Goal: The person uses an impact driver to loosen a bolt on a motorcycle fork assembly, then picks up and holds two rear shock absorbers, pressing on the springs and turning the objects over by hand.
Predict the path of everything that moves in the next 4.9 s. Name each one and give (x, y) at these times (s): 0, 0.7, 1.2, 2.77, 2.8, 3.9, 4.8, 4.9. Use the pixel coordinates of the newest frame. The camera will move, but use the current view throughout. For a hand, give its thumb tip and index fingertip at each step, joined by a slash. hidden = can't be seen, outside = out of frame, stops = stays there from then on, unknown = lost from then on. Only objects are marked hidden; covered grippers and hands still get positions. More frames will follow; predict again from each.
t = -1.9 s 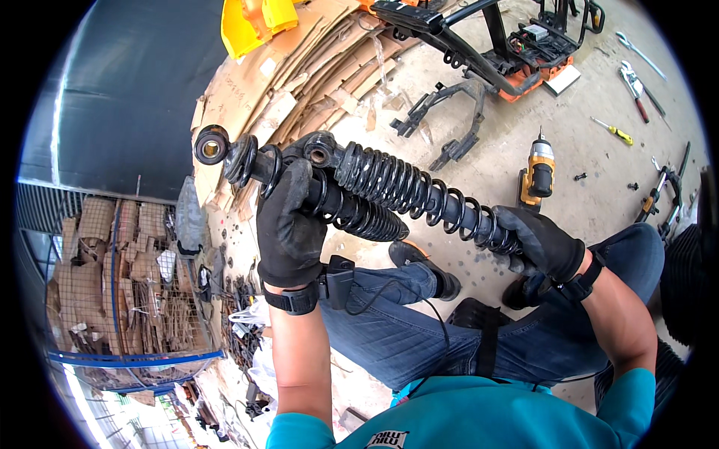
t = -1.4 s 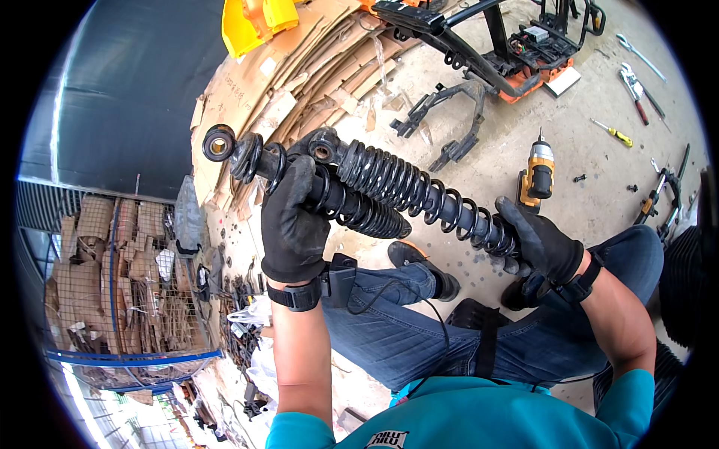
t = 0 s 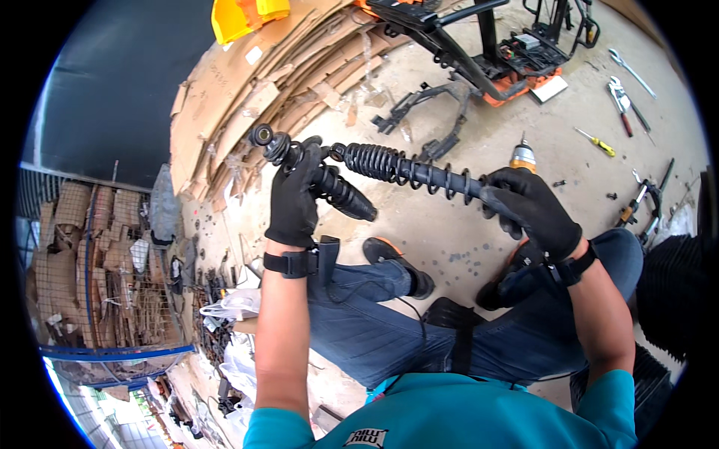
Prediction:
black coil-spring shock absorber: (321, 180) (329, 184) (329, 179) (315, 172) (320, 175) (314, 120) (348, 61) (347, 58)
black coil-spring shock absorber: (418, 174) (469, 230) (461, 232) (441, 185) stops
low black plastic stool: (452, 313) (452, 313) (452, 313) (445, 314) (442, 313) (437, 336) (395, 267) (397, 264)
left hand: (308, 152)/(319, 143) (313, 158)/(323, 156) (312, 153)/(326, 148) (320, 166)/(323, 153) (319, 166)/(323, 152) (340, 113)/(328, 110) (357, 61)/(358, 63) (357, 59)/(358, 61)
right hand: (490, 192)/(483, 197) (467, 231)/(478, 220) (460, 228)/(463, 212) (448, 301)/(462, 299) (447, 305)/(458, 301) (424, 330)/(424, 329) (361, 244)/(369, 250) (363, 243)/(371, 248)

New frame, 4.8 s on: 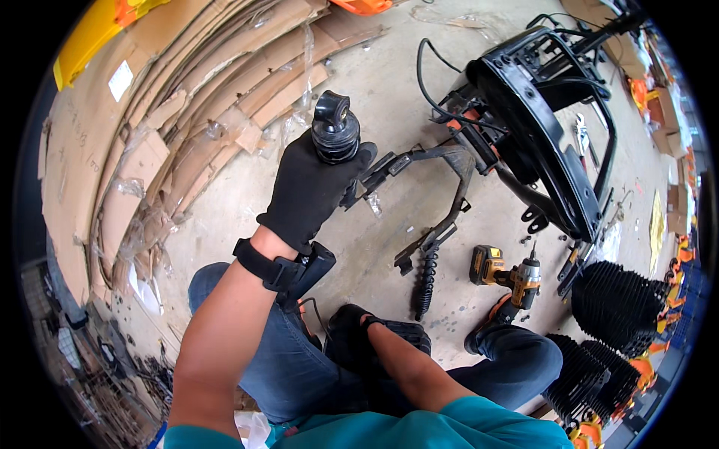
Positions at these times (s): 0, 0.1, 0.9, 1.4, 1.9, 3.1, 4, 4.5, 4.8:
black coil-spring shock absorber: (337, 140) (336, 135) (419, 237) (427, 264) (432, 250) (433, 228) (453, 231) (440, 213) (444, 212)
left hand: (366, 153)/(358, 147) (368, 149)/(359, 143) (444, 232)/(437, 227) (460, 265)/(450, 262) (476, 242)/(461, 230) (456, 212)/(447, 200) (464, 225)/(467, 210) (466, 227)/(467, 207) (470, 228)/(472, 206)
right hand: (328, 324)/(333, 321) (329, 321)/(334, 318) (386, 280)/(401, 237) (393, 283)/(403, 258) (405, 274)/(412, 240) (404, 265)/(402, 250) (421, 247)/(418, 237) (417, 242)/(413, 236) (414, 245)/(414, 229)

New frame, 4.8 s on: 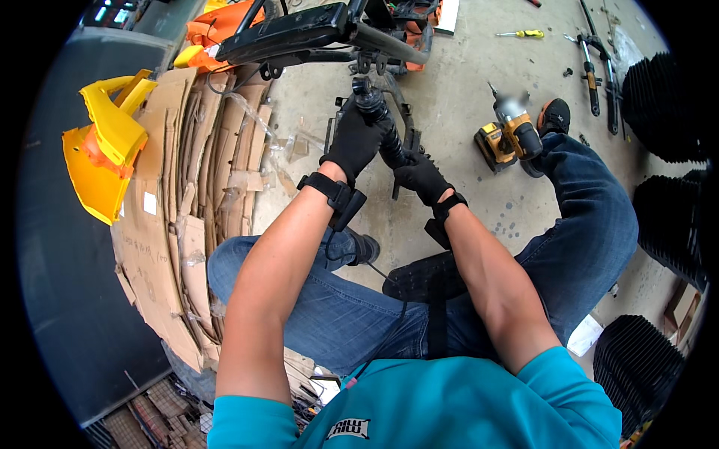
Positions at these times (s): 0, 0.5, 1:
right hand: (395, 172)/(390, 159) (391, 176)/(391, 166) (367, 196)/(370, 184)

